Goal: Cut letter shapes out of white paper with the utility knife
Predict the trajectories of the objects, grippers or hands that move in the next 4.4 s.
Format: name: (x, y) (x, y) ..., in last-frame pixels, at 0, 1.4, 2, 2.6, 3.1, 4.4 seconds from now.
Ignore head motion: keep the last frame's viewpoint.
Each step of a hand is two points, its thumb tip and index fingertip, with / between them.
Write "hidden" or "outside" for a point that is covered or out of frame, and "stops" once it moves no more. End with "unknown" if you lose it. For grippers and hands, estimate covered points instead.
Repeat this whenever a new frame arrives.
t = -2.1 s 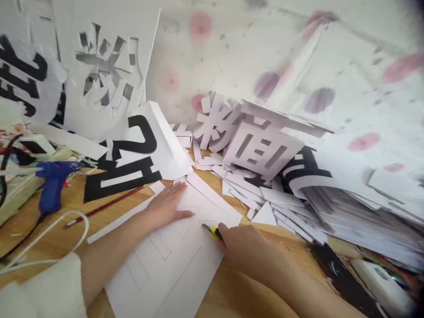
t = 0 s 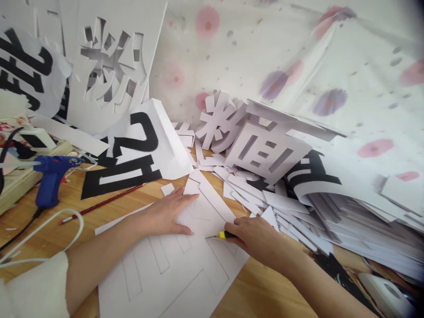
yellow and black utility knife: (227, 235) (238, 240) (236, 241) (237, 242) (242, 248) (247, 259)
right hand: (229, 236)/(233, 237) (242, 242)/(249, 245) (238, 243)/(244, 249) (242, 245)/(246, 247) (248, 250)/(253, 256) (252, 262)/(257, 272)

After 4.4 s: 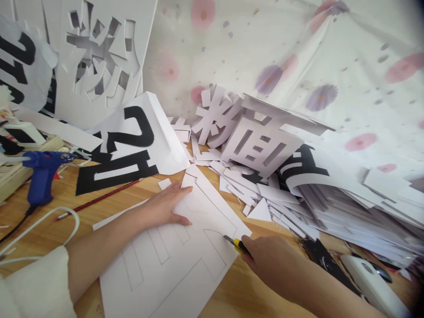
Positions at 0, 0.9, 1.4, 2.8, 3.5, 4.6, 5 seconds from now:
yellow and black utility knife: (242, 246) (246, 254) (251, 260) (278, 272) (283, 247) stops
white sheet with traced character outline: (174, 246) (174, 246) (175, 246) (175, 241) (179, 225) stops
left hand: (192, 223)/(190, 188) (191, 223)/(189, 188) (190, 224)/(190, 189) (188, 216)/(189, 186) (174, 177)/(174, 162) stops
right hand: (247, 249)/(251, 258) (252, 256)/(251, 261) (258, 264)/(256, 270) (271, 271)/(269, 270) (230, 245)/(210, 241) (226, 230)/(215, 217) (220, 231)/(208, 225)

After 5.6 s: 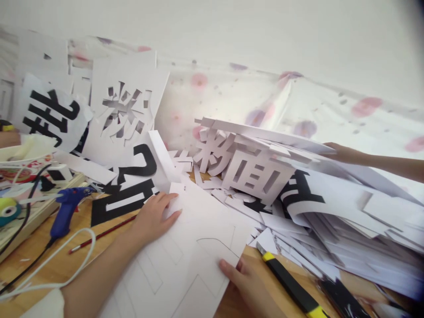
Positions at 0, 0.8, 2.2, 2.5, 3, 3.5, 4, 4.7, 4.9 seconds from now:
white sheet with traced character outline: (179, 254) (181, 259) (216, 209) (210, 220) (221, 216) (212, 215) (214, 213) stops
left hand: (178, 208)/(178, 197) (178, 209)/(180, 198) (177, 199)/(175, 194) (171, 198)/(170, 194) (211, 246)/(217, 231) (212, 247)/(210, 224) (213, 246)/(212, 227) (213, 247)/(215, 231) (212, 246)/(214, 231)
right hand: (221, 257)/(211, 253) (225, 262)/(217, 248) (268, 239)/(259, 220) (262, 240)/(249, 230) (254, 239)/(241, 230) (241, 246)/(230, 230) (240, 247)/(232, 226) (242, 248)/(236, 230) (241, 246)/(234, 231)

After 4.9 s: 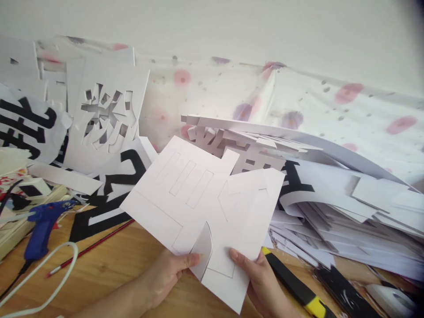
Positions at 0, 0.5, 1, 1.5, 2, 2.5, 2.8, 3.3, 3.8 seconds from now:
white sheet with traced character outline: (205, 215) (206, 215) (196, 208) (198, 210) (197, 209) (198, 208) (197, 210) (194, 210) (189, 217)
left hand: (202, 252)/(206, 235) (204, 251)/(205, 236) (199, 244)/(199, 226) (199, 244)/(200, 230) (198, 244)/(203, 235) (202, 251)/(204, 243) (203, 251)/(204, 243) (202, 253)/(202, 240) (201, 248)/(200, 237)
right hand: (233, 249)/(226, 232) (232, 245)/(229, 232) (219, 257)/(212, 240) (219, 257)/(211, 241) (221, 255)/(211, 236) (220, 255)/(213, 237) (221, 256)/(212, 240) (218, 256)/(212, 238) (216, 249)/(210, 241)

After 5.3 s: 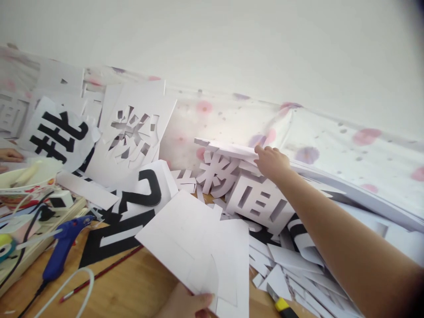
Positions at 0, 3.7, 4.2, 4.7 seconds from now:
long white strips: (305, 168) (206, 165) (201, 158) (197, 165)
right hand: (256, 160)/(255, 153) (168, 172)/(170, 165) (173, 158)/(174, 152) (168, 169)/(168, 162)

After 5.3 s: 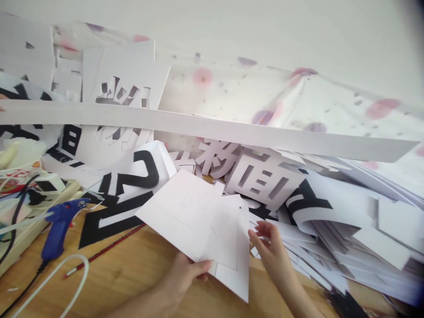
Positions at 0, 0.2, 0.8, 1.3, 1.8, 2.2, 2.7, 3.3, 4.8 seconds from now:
white sheet with traced character outline: (202, 225) (204, 223) (210, 227) (213, 226) (214, 215) (220, 214) (222, 216) (216, 211) (214, 222)
right hand: (248, 227)/(254, 222) (245, 245)/(235, 240) (239, 262)/(226, 241) (240, 264)/(225, 244) (239, 265)/(230, 242) (241, 267)/(231, 245) (242, 276)/(226, 251) (235, 272)/(222, 253) (239, 264)/(227, 250)

